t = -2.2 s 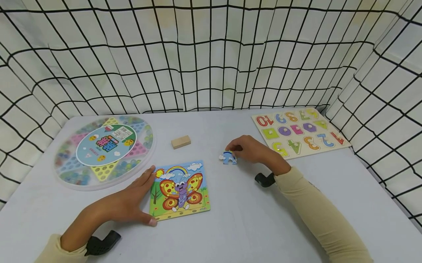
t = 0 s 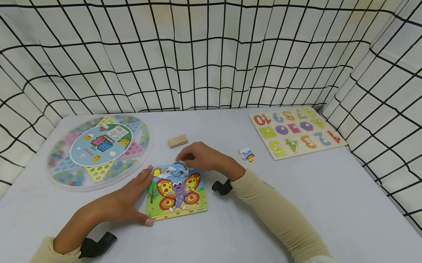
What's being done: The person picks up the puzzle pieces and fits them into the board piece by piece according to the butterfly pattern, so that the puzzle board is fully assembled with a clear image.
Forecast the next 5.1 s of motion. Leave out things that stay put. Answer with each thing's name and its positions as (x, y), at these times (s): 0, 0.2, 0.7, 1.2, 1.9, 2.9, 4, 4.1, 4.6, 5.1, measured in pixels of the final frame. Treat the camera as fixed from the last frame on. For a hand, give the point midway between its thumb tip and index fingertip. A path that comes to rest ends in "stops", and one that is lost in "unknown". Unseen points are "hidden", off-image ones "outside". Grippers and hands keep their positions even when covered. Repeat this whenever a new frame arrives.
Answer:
right hand: (173, 163) (170, 164) (167, 167) (167, 168) (166, 171) (166, 171) (196, 153) (203, 151) (228, 147) (235, 152)

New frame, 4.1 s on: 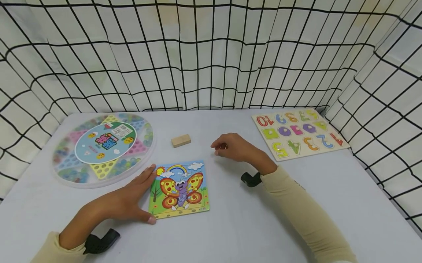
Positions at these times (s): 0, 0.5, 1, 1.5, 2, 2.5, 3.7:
cloud and wing-tip puzzle piece: (250, 156) (250, 156) (249, 155) (252, 156) (236, 157) (226, 158) (194, 168)
right hand: (206, 150) (231, 148) (238, 153) (242, 150) (229, 150) (218, 152) (187, 163)

